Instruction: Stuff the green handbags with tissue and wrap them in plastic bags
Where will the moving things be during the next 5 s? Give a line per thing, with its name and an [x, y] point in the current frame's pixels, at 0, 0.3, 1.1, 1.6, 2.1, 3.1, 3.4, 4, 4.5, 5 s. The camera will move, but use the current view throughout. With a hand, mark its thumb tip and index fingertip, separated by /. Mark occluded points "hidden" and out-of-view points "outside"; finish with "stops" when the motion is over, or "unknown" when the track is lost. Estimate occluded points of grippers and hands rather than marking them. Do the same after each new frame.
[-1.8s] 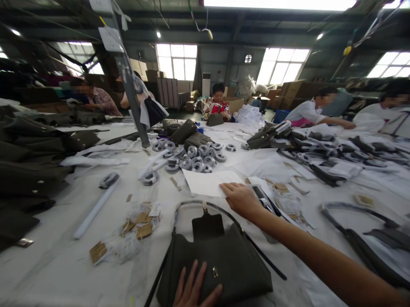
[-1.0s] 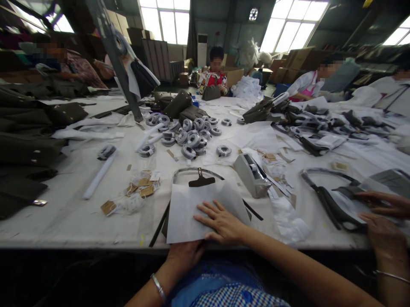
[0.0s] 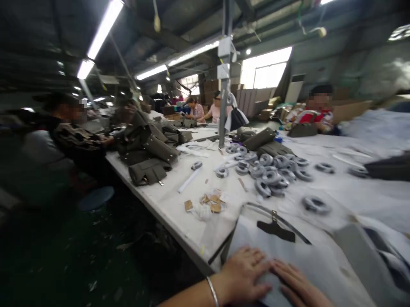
dark green handbag: [279, 256] [279, 256] [279, 256] [279, 256] [279, 256] [279, 231] [278, 231] [275, 236] [278, 245] [279, 261]
white tissue sheet: [285, 264] [277, 267] [275, 265] [277, 263] [276, 266] [276, 247] [276, 249] [273, 255] [275, 263] [281, 279]
left hand: [270, 289]/[271, 260] [267, 281]/[274, 263] [265, 283]/[276, 269] [265, 285]/[273, 263] [260, 281]/[271, 260] [267, 243]/[261, 236] [267, 242]/[259, 238] [265, 245]/[257, 237] [273, 263]/[276, 260] [268, 289]/[283, 270]
right hand: [280, 287]/[267, 267] [291, 288]/[277, 269] [290, 294]/[278, 276] outside/[275, 264] [294, 305]/[278, 262] [291, 255]/[292, 254] [290, 258]/[298, 264] [286, 260]/[295, 267] [284, 261]/[292, 261] [285, 258]/[291, 256]

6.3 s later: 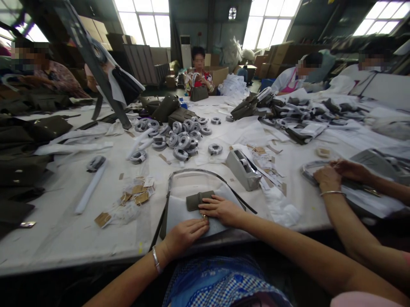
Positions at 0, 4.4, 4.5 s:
left hand: [200, 232]/[211, 228] [203, 227]/[211, 219] [204, 229]/[211, 219]
right hand: [214, 215]/[199, 213] [212, 159]/[205, 147] [210, 161]/[202, 148]

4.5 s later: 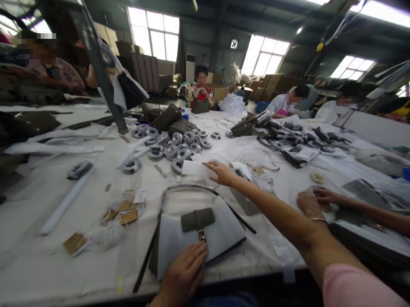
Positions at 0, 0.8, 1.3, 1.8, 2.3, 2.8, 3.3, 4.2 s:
white foam pad: [197, 170] [203, 243] [203, 244] [203, 245] [205, 244] [203, 242] [204, 245] [204, 241]
white foam strip: hidden [206, 172] [206, 172] [206, 172] [206, 172] [206, 172] [206, 172] [191, 172]
left hand: [200, 266]/[210, 254] [200, 270]/[208, 256] [202, 271]/[208, 258] [202, 276]/[212, 262] [211, 262]/[214, 239] [208, 260]/[215, 241] [204, 255]/[216, 242] [203, 252]/[215, 240]
right hand: [211, 181]/[203, 166] [211, 256]/[199, 238] [207, 258]/[196, 241] [206, 259]/[197, 240] [222, 254]/[214, 246] [241, 260]/[236, 248] [212, 207]/[207, 209] [205, 184]/[205, 192]

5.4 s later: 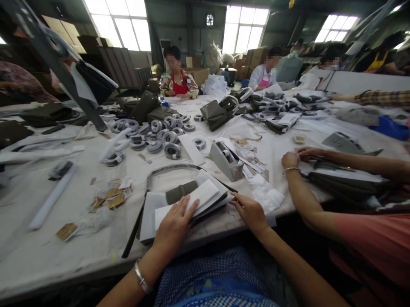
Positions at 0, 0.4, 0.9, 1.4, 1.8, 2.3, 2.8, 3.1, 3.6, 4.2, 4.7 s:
dark green handbag: [183, 203] [183, 200] [182, 196] [181, 200] [177, 202] [174, 204] stops
white tissue sheet: [181, 209] [181, 206] [180, 201] [180, 204] [174, 206] [169, 207] [169, 206] [167, 206] [169, 205] [171, 204] [165, 204]
white foam pad: [186, 205] [186, 204] [183, 202] [183, 203] [176, 205] [171, 205] [170, 205] [169, 205] [170, 204] [171, 203] [168, 205]
left hand: [188, 218]/[197, 201] [185, 216]/[196, 201] [196, 213]/[199, 200] [188, 214]/[201, 200] [186, 216]/[195, 202] [182, 214]/[189, 201] stops
right hand: [233, 200]/[230, 193] [214, 205]/[202, 200] [212, 204]/[201, 199] [220, 206]/[219, 193] [214, 208]/[214, 196] [221, 203]/[217, 201] [255, 189]/[252, 189] [257, 168]/[254, 164] [250, 162]/[248, 161] [253, 186]/[252, 188] [254, 190]/[249, 191]

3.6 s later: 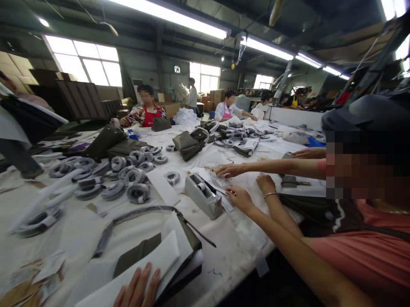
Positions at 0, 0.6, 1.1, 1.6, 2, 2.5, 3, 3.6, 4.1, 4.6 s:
dark green handbag: [133, 286] [135, 282] [127, 290] [125, 292] [124, 292] [124, 292] [125, 292] [123, 291] [120, 287] [122, 273]
white tissue sheet: [123, 297] [128, 291] [114, 301] [112, 305] [112, 305] [111, 305] [110, 306] [106, 306] [100, 305] [85, 293]
white foam pad: [124, 296] [126, 292] [120, 299] [119, 302] [118, 302] [117, 302] [115, 303] [111, 302] [104, 301] [94, 280]
right hand: [228, 192]/[225, 191] [236, 222]/[235, 223] [238, 228]/[233, 231] [240, 218]/[240, 217] [240, 213]/[239, 213] [243, 210]/[242, 206] [239, 259]/[237, 241] outside [188, 270]/[184, 260] [166, 216]/[164, 218]

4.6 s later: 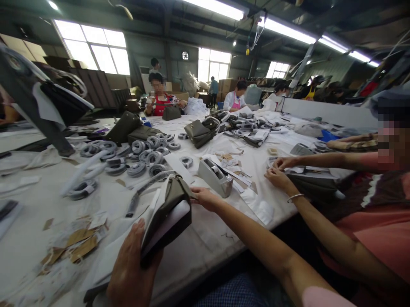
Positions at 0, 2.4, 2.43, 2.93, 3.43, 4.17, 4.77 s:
dark green handbag: [160, 222] [158, 233] [161, 231] [166, 238] [164, 240] [156, 234] [155, 233]
white tissue sheet: [138, 230] [138, 240] [143, 237] [165, 246] [162, 248] [154, 240] [152, 239]
white foam pad: [142, 223] [142, 239] [145, 236] [167, 246] [164, 248] [157, 239] [157, 240]
small translucent wrapping piece: hidden hidden hidden hidden hidden [185, 199] [187, 235]
left hand: [157, 244]/[140, 226] [161, 248]/[155, 230] [163, 249]/[159, 231] [176, 261]/[189, 242] [174, 266]/[188, 246] [166, 252]/[179, 234] [170, 252]/[177, 241]
right hand: [186, 190]/[183, 192] [196, 228]/[189, 223] [201, 227]/[193, 224] [189, 196]/[188, 196] [172, 212]/[184, 211] [186, 207]/[183, 204] [204, 246]/[196, 251]

